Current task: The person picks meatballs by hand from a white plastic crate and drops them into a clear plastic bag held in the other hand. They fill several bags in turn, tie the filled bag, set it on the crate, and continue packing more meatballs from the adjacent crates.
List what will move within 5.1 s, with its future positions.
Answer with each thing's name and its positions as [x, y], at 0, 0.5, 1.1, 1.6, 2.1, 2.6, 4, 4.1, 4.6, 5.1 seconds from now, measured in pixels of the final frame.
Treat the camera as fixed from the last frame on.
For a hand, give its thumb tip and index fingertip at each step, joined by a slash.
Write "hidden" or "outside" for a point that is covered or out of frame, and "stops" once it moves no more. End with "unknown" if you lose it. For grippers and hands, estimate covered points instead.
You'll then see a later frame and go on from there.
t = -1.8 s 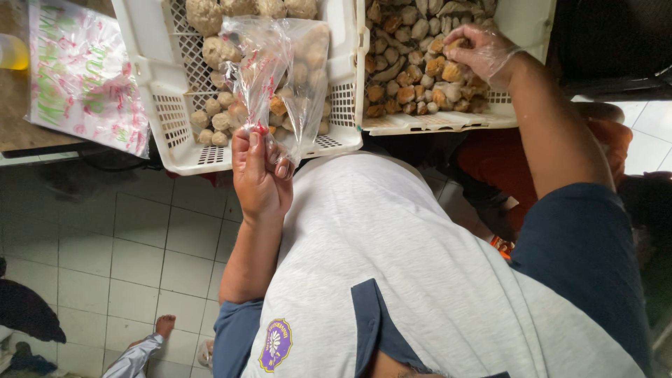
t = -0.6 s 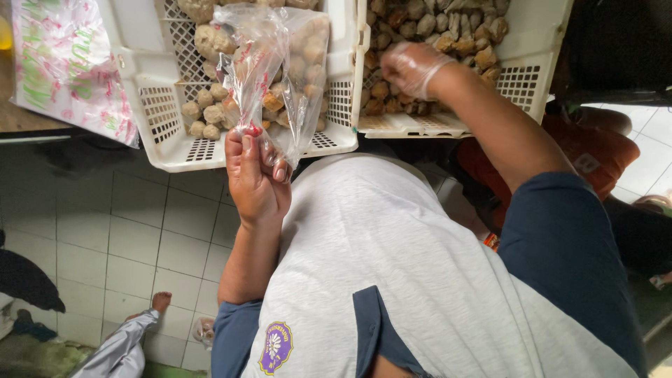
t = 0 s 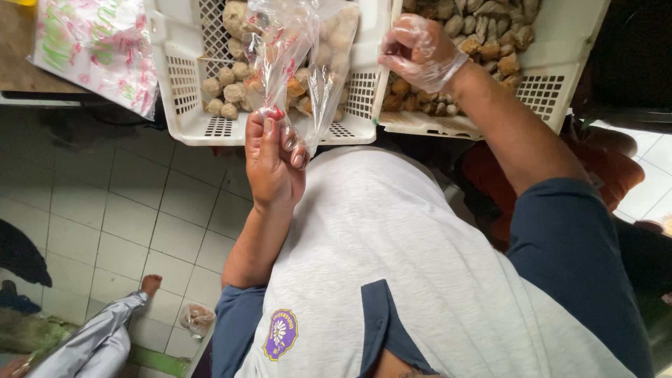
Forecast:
clear plastic bag: [300, 63] [303, 56] [306, 40] [309, 49] [305, 49] [304, 51] [298, 53] [295, 52] [300, 60] [294, 63]
golden fried meatball: hidden hidden hidden hidden hidden hidden [424, 39] [328, 82] hidden hidden
left hand: [267, 118]/[275, 118] [269, 112]/[276, 112] [279, 112]/[284, 111] [268, 110]/[274, 111] [273, 106]/[280, 104] [263, 110]/[270, 111] [262, 113]/[268, 113] [264, 112]/[271, 112] [243, 120]/[248, 122] [230, 133]/[233, 132]
right hand: [371, 56]/[377, 53] [402, 91]/[390, 80] [298, 114]/[296, 107] [503, 48]/[488, 25] [454, 54]/[463, 38] [428, 33]/[429, 32] [413, 59]/[412, 44] [334, 97]/[326, 82] [423, 9]/[424, 5] outside

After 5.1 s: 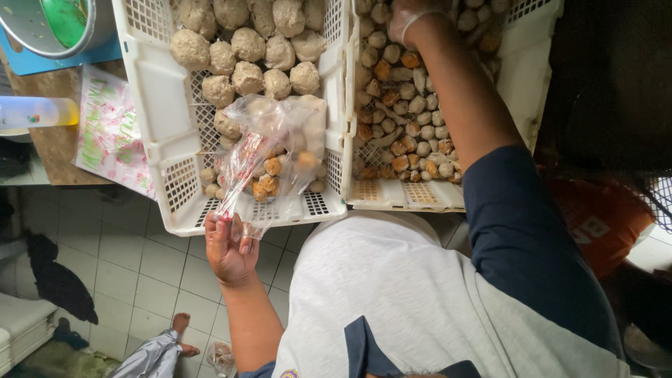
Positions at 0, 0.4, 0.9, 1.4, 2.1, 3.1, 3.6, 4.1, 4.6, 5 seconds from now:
clear plastic bag: [273, 155] [273, 156] [273, 156] [272, 156] [269, 174] [267, 145] [272, 145] [277, 153] stops
left hand: [217, 222]/[221, 221] [218, 223]/[221, 222] [219, 223]/[222, 221] [225, 223]/[228, 220] [236, 206]/[237, 206] [227, 218]/[208, 184] [223, 219]/[206, 187] [225, 219]/[211, 185] stops
right hand: [389, 28]/[400, 10] [410, 23]/[423, 10] [373, 44]/[378, 27] unknown

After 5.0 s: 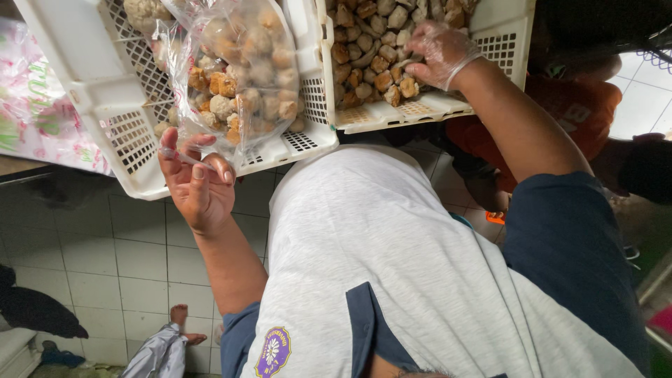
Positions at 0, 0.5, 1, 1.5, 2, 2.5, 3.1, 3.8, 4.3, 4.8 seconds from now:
clear plastic bag: [237, 82] [235, 72] [233, 66] [229, 65] [221, 71] [213, 63] [208, 71] [217, 87] [221, 79] [226, 84]
left hand: [198, 167]/[171, 130] [199, 164]/[171, 126] [198, 163]/[170, 127] [201, 160]/[175, 124] [223, 152]/[200, 111] [247, 125]/[234, 82] [256, 129]/[245, 98] [269, 132]/[257, 125] [257, 145]/[246, 130] [260, 140]/[244, 125]
right hand: [408, 66]/[409, 46] [440, 60]/[445, 53] outside outside [323, 112]/[319, 93] [321, 95]/[323, 77] [320, 87]/[326, 70] [236, 53]/outside [277, 25]/[273, 5] [285, 64]/[288, 59]

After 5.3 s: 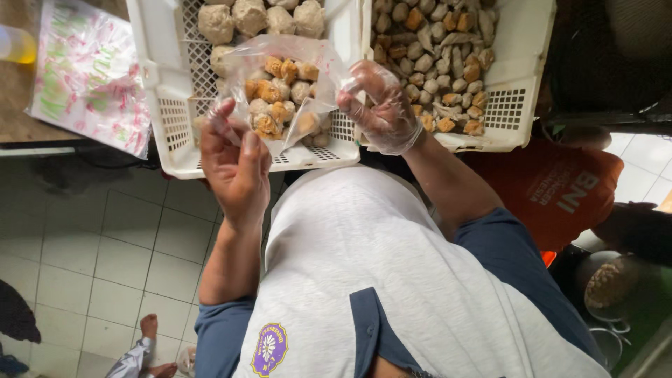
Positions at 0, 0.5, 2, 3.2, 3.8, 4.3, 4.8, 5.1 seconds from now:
clear plastic bag: [281, 92] [294, 98] [290, 109] [296, 94] [287, 98] [266, 106] [287, 99] [290, 96]
handful of long grey meatballs: hidden hidden hidden hidden [447, 68] [389, 128] [295, 84] hidden
left hand: [254, 140]/[232, 112] [280, 200]/[265, 169] [262, 192]/[247, 150] [264, 196]/[241, 159] [263, 184]/[247, 132] [268, 192]/[265, 134] [257, 199]/[265, 137] [266, 201]/[271, 139]
right hand: [344, 109]/[349, 110] [383, 145]/[384, 140] [429, 61]/[433, 35] unknown

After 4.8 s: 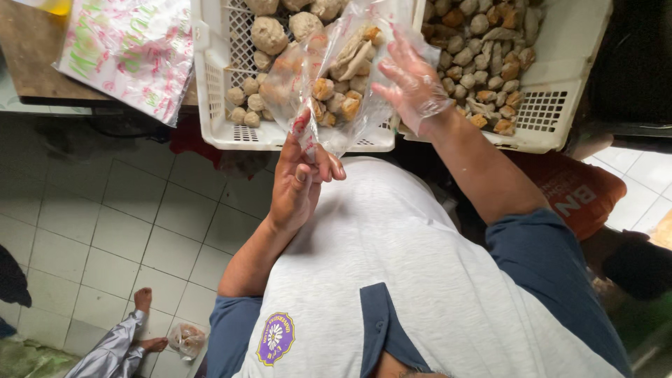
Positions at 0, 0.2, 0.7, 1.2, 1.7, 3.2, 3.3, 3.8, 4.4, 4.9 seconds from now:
clear plastic bag: [334, 76] [340, 72] [342, 64] [346, 58] [325, 62] [338, 73] [340, 62] [341, 64] [321, 75] [332, 73]
left hand: [302, 173]/[310, 112] [313, 176]/[316, 114] [305, 175]/[301, 117] [319, 174]/[308, 116] [321, 163]/[319, 104] [309, 172]/[293, 113] [311, 176]/[296, 117] [315, 173]/[300, 118] [310, 167]/[299, 108] [299, 175]/[298, 114]
right hand: [380, 61]/[396, 32] [447, 63]/[426, 47] [453, 26]/[456, 18] outside outside [417, 96]/[412, 95] [452, 78]/[450, 79] [432, 57]/[435, 38] [443, 68]/[444, 46] [372, 77]/[364, 74]

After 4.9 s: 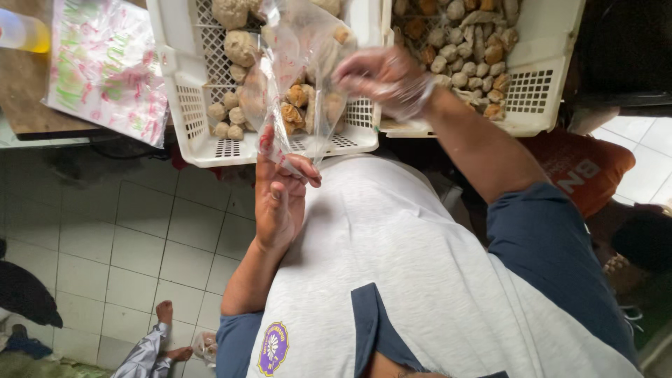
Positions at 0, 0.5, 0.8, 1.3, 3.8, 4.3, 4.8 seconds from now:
clear plastic bag: [298, 82] [298, 76] [300, 81] [290, 74] [306, 60] [307, 58] [310, 71]
long grey meatball: hidden hidden [413, 45] [308, 115] hidden hidden hidden
right hand: [347, 79]/[339, 76] [417, 56]/[417, 38] [418, 54]/[422, 46] [312, 119]/[307, 101] unknown

